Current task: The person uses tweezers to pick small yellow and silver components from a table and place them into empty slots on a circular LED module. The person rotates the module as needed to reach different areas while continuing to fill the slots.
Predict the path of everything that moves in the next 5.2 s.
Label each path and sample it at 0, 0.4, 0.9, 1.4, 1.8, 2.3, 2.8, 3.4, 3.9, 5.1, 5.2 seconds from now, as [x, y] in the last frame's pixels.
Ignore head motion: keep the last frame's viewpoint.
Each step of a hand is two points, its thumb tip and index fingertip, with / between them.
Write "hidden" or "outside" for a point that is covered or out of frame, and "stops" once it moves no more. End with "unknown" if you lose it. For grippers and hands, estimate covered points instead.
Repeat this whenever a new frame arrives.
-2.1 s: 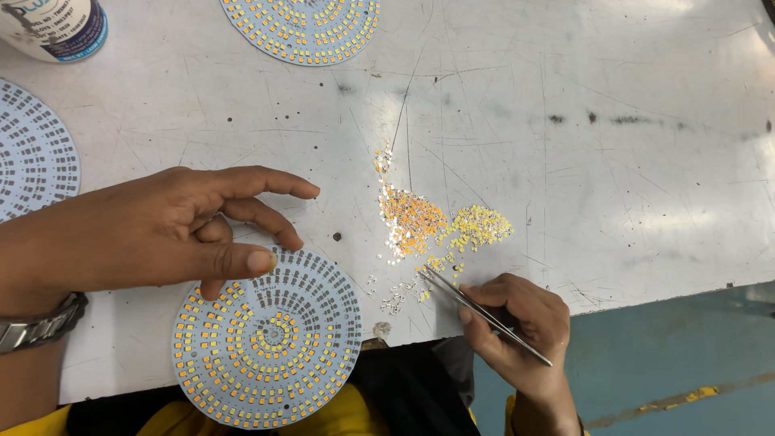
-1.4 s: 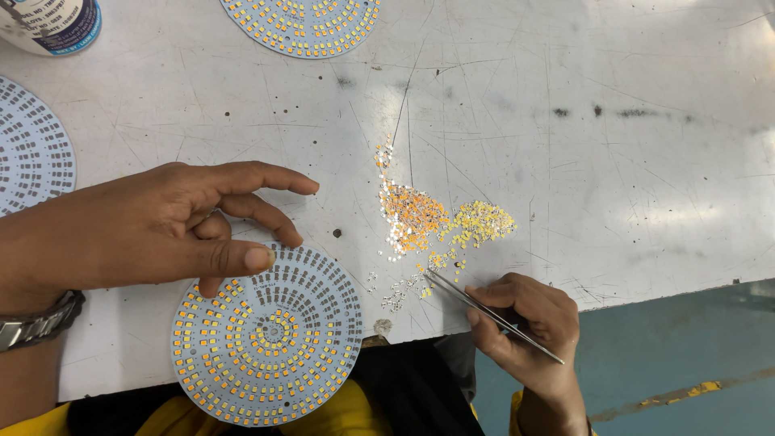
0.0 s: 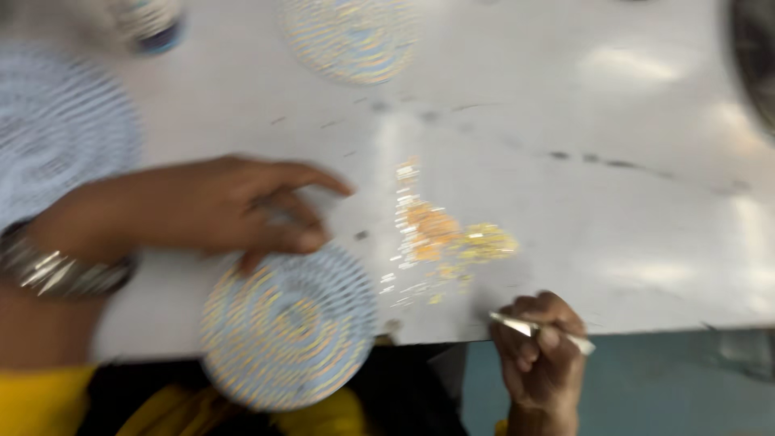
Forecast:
metal tweezers: [541, 332] [470, 333] [406, 339] [383, 312] [340, 296] [336, 298] [485, 283] [459, 297] [464, 295] [595, 247] [601, 258]
partly filled circular LED module: [289, 322] [289, 322] [289, 322] [289, 322] [289, 322] [289, 322] [289, 322] [289, 322] [289, 322] [238, 195] [267, 187]
small yellow LED chip: hidden [397, 295] [348, 295] [312, 261] [272, 249] [269, 252] hidden hidden hidden hidden hidden
left hand: [321, 248]/[344, 195] [335, 240]/[363, 180] [333, 230]/[354, 180] [328, 216]/[348, 170] [329, 217]/[348, 171] [332, 220]/[348, 172] [330, 212]/[349, 169] [126, 169]/[165, 85] [270, 344]/[284, 300] [248, 240]/[283, 184] [269, 248]/[292, 203]
right hand: [543, 330]/[535, 332] [449, 327]/[453, 309] [398, 335]/[405, 324] [357, 301]/[362, 290] [317, 291]/[326, 282] [309, 291]/[320, 282] [466, 285]/[468, 274] [486, 303]/[470, 315] [488, 299]/[477, 315] [590, 234]/[597, 220] [595, 244]/[600, 232]

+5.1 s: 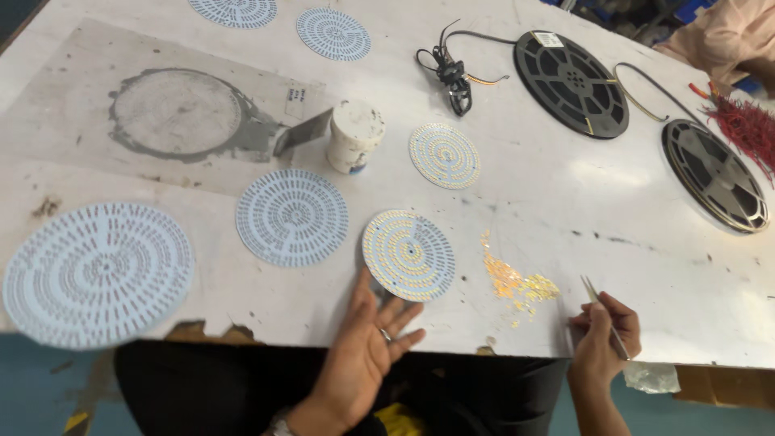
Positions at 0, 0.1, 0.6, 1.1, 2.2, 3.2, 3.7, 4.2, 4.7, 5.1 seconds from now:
metal tweezers: [605, 317] [612, 327] [577, 406] [502, 398] [544, 390] [551, 254] [568, 341] [543, 403] [549, 373] [533, 410]
partly filled circular LED module: [409, 254] [413, 254] [415, 278] [415, 278] [415, 278] [415, 278] [415, 278] [415, 278] [415, 278] [408, 286]
left hand: [363, 296]/[370, 262] [372, 305]/[372, 277] [327, 347]/[317, 308] [368, 263]/[366, 217] [397, 217]/[378, 229] [407, 213]/[385, 230] [404, 212]/[379, 227] [404, 213]/[381, 229] [411, 220]/[395, 235] [415, 221]/[406, 233]
right hand: [599, 306]/[602, 295] [605, 314]/[607, 305] [593, 413]/[561, 427] [499, 408]/[477, 416] [541, 382]/[516, 387] [548, 244]/[528, 232] [584, 345]/[565, 321] [526, 400]/[527, 388] [537, 360]/[536, 354] [513, 395]/[513, 383]

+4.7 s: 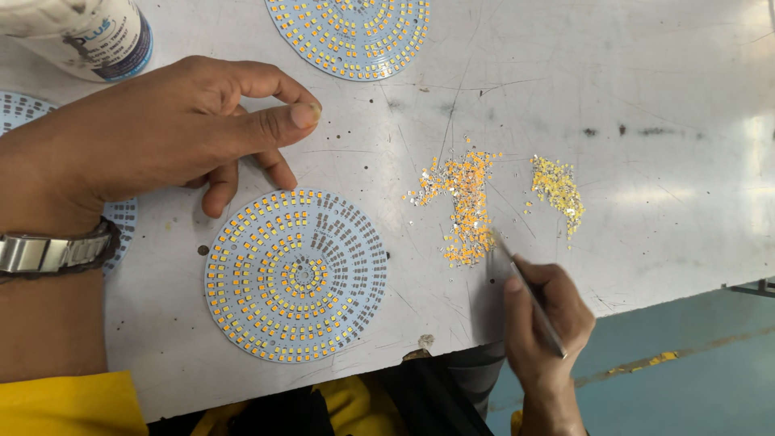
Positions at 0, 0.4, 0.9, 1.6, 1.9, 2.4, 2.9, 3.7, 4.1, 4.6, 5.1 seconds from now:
metal tweezers: [529, 294] [502, 346] [482, 350] [459, 337] [458, 337] [428, 384] [408, 402] [447, 366] [441, 363] [419, 390] [423, 390]
partly filled circular LED module: [297, 275] [293, 276] [289, 277] [289, 285] [288, 284] [274, 291] [264, 307] [271, 301] stops
small orange-yellow LED chip: hidden hidden hidden [398, 280] [398, 280] [373, 330] [356, 341] hidden hidden hidden hidden
small orange-yellow LED chip: hidden hidden hidden hidden hidden [381, 312] [381, 312] [381, 312] [381, 312] [352, 345] hidden
left hand: [318, 118]/[311, 133] [318, 126]/[324, 133] [362, 140]/[354, 144] [370, 167]/[364, 151] [371, 166]/[366, 153] [359, 149]/[340, 149] [304, 144]/[283, 135] [304, 144]/[289, 137] [300, 146]/[285, 136] [294, 148]/[285, 133] [302, 150]/[290, 145]
right hand: [516, 279]/[516, 269] [481, 327]/[482, 314] [452, 335]/[463, 320] [431, 321]/[449, 311] [433, 323]/[449, 311] [409, 370]/[419, 359] [386, 386]/[397, 375] [424, 344]/[439, 336] [419, 342]/[433, 334] [396, 368]/[411, 361] [399, 367]/[412, 357]

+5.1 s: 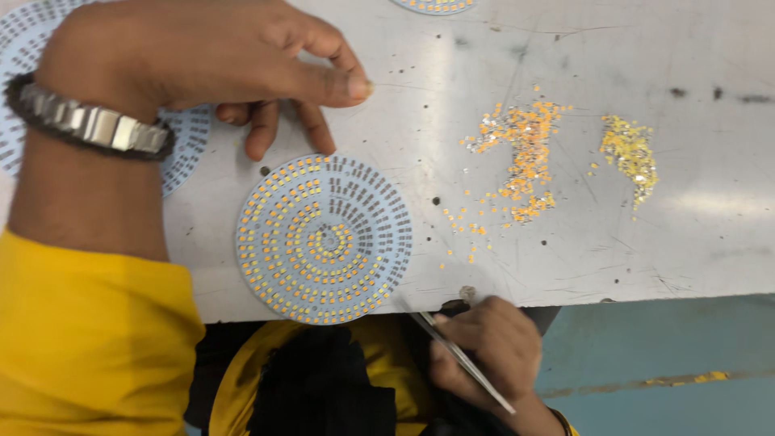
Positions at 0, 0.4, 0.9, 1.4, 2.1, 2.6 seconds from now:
metal tweezers: [459, 355] [489, 331] [454, 349] [489, 343] [455, 341] [520, 300]
small orange-yellow LED chip: [442, 266] [442, 266] [390, 290] hidden hidden hidden
small orange-yellow LED chip: hidden [446, 253] [446, 253] [446, 253] [391, 287] hidden
left hand: [365, 94]/[350, 95] [361, 96]/[345, 94] [360, 97]/[344, 94] [362, 96]/[347, 98] [360, 99]/[343, 97] [365, 111]/[357, 109]
right hand: [436, 330]/[451, 322] [470, 310]/[486, 306] [432, 330]/[443, 321] [454, 315]/[470, 308] [429, 327]/[439, 315] [493, 283]/[503, 279]

